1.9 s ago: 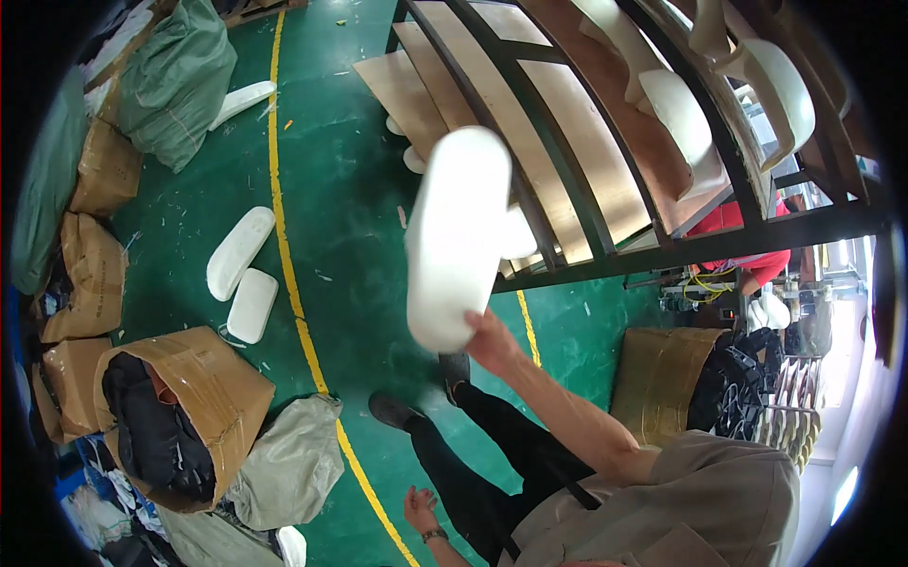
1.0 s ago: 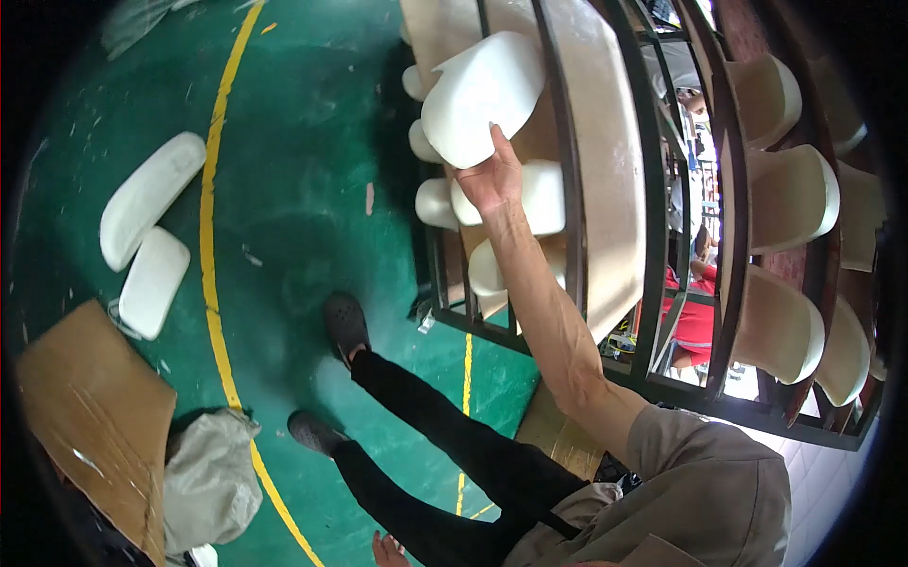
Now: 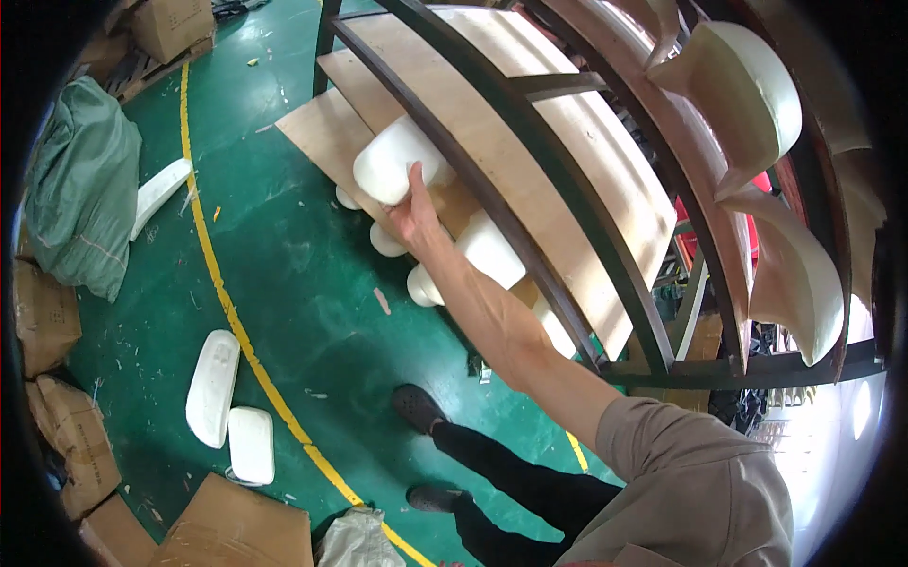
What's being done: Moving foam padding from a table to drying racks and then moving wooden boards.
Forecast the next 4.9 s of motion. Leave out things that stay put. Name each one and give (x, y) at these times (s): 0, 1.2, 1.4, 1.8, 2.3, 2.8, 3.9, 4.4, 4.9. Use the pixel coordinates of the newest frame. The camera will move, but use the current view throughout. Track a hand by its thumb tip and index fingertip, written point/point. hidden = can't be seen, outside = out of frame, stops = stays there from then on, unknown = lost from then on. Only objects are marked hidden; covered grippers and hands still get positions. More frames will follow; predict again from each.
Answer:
large pale plywood board: (539, 177) (539, 177) (569, 182) (566, 184) (573, 169) (495, 176) (416, 259) (423, 272) (425, 279)
left hand: (449, 566)/(452, 557) (544, 310)/(533, 298) (536, 286)/(526, 275) (560, 239)/(544, 225) (565, 197)/(565, 194) (496, 238)/(488, 240) (293, 357)/(295, 347) (285, 398)/(282, 373) (289, 395)/(283, 377)
right hand: (428, 160)/(406, 161) (596, 311)/(614, 293) (584, 302)/(597, 273) (601, 304)/(604, 281) (621, 288)/(626, 276) (564, 334)/(566, 314) (562, 424)/(550, 406) (563, 444)/(554, 419) (585, 445)/(560, 426)

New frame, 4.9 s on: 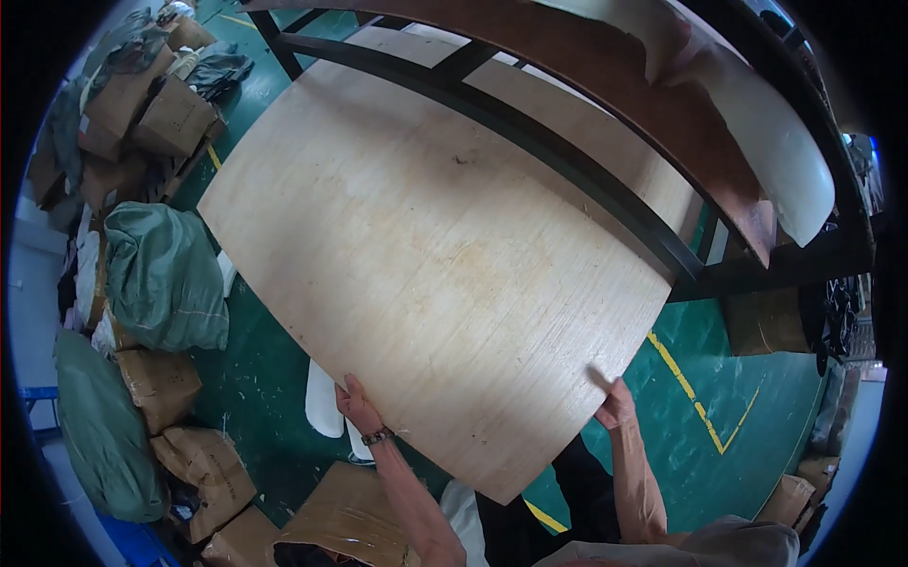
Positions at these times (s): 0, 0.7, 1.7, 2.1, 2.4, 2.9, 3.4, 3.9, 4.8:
large pale plywood board: (447, 255) (402, 253) (341, 527) outside hidden hidden hidden outside (741, 550)
left hand: (351, 374)/(348, 363) (286, 327)/(302, 327) outside outside unknown
right hand: (621, 377)/(599, 360) (626, 323)/(620, 331) (612, 417)/(590, 418) (626, 490)/(613, 492) outside outside outside outside outside

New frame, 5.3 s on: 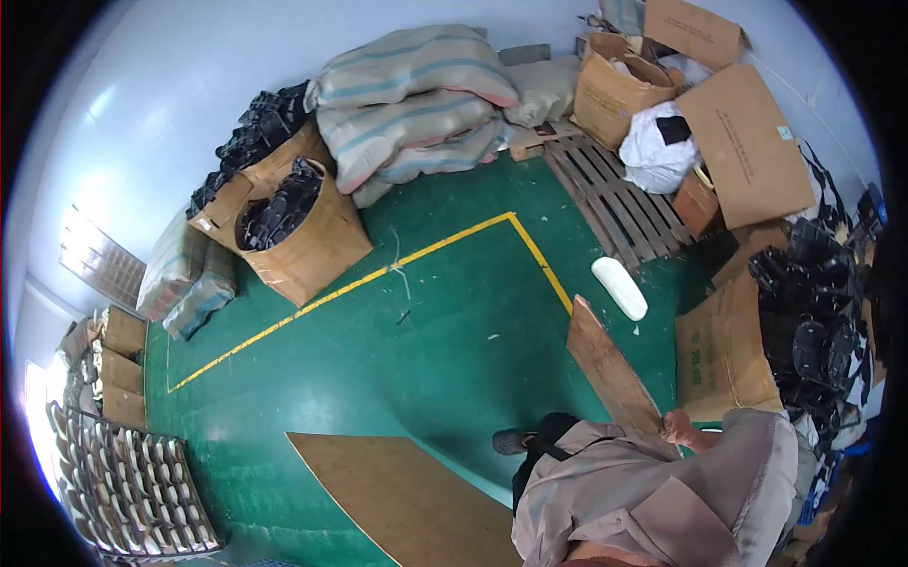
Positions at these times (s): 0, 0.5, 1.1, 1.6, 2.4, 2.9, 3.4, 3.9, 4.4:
large pale plywood board: (418, 503) (301, 466) (219, 433) (175, 409) (141, 383) (130, 371) (120, 357) (116, 343) (116, 326)
reddish-brown wooden board: (613, 371) (431, 338) (279, 335) (227, 340) (174, 335) (156, 337) (145, 333) (135, 321) (136, 309)
left hand: (423, 565)/outside (305, 546)/(317, 559) (221, 469)/(223, 477) (174, 436)/(173, 440) (137, 399)/(137, 406) (123, 387)/(123, 392) (114, 370)/(115, 376) (111, 357)/(110, 361) (110, 338)/(109, 341)
right hand: (663, 428)/(669, 429) (478, 374)/(488, 370) (304, 335)/(311, 334) (241, 335)/(246, 331) (177, 331)/(181, 329) (158, 336)/(160, 335) (145, 334)/(147, 334) (135, 329)/(136, 329) (133, 319)/(135, 319)

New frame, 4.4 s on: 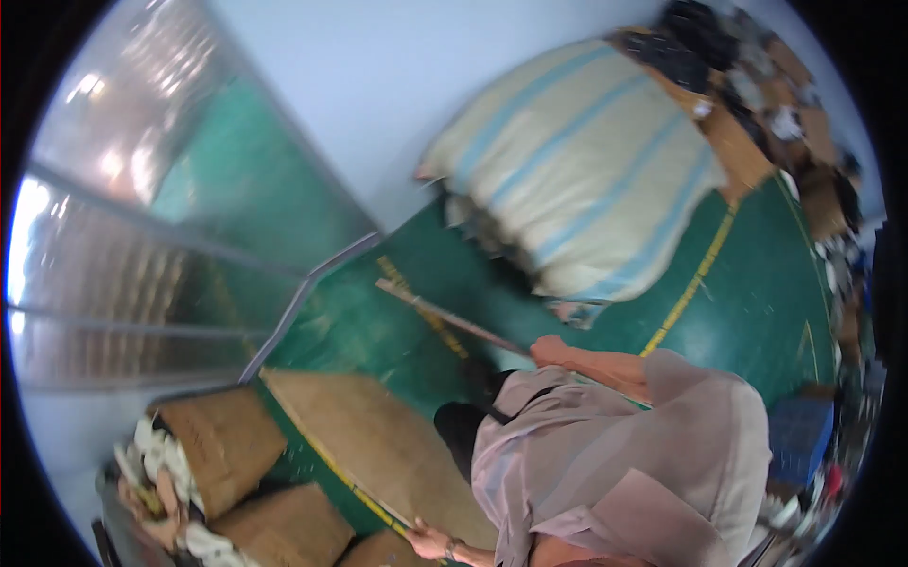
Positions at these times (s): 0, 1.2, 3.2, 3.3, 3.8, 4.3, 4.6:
large pale plywood board: (376, 454) (270, 350) (160, 233) (160, 227) (138, 198) (144, 152) (155, 137)
reddish-brown wooden board: (475, 329) (351, 271) (289, 180) (293, 179) (264, 154) (240, 96) (249, 86)
left hand: (418, 516)/(420, 527) (274, 388)/(271, 399) (142, 256)/(140, 264) (146, 250)/(144, 259) (137, 202)/(136, 207) (130, 160)/(129, 164) (143, 142)/(142, 144)
right hand: (540, 360)/(543, 356) (401, 293)/(412, 293) (310, 171)/(324, 165) (316, 181)/(327, 176) (270, 166)/(280, 162) (243, 97)/(247, 98) (253, 89)/(257, 89)

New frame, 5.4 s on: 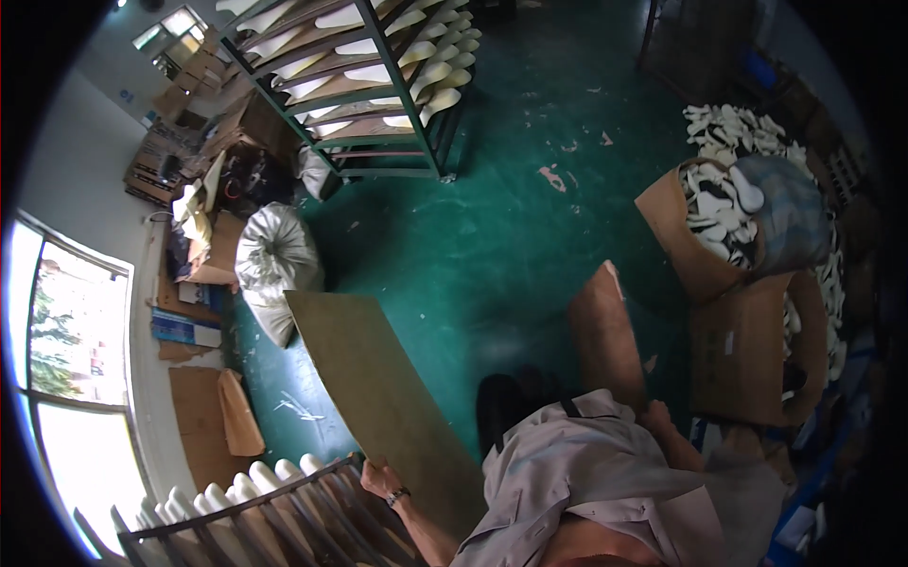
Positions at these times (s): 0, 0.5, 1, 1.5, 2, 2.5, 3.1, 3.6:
large pale plywood board: (386, 404) (362, 343) (304, 276) (422, 172) stops
reddish-brown wooden board: (607, 343) (561, 244) (515, 176) (519, 125) (528, 47) (537, 19) (535, 28) (573, 57)
left hand: (378, 457)/(378, 461) (327, 369)/(328, 370) (288, 273)/(288, 275) (498, 122)/(496, 132) (559, 27)/(537, 44) (564, 18)/(547, 19) (560, 23)/(549, 29) (561, 62)/(559, 63)
right hand: (640, 415)/(647, 415) (625, 307)/(629, 305) (582, 223)/(593, 222) (580, 150)/(592, 152) (582, 71)/(588, 72) (578, 36)/(584, 36) (584, 29)/(585, 30) (617, 44)/(621, 49)

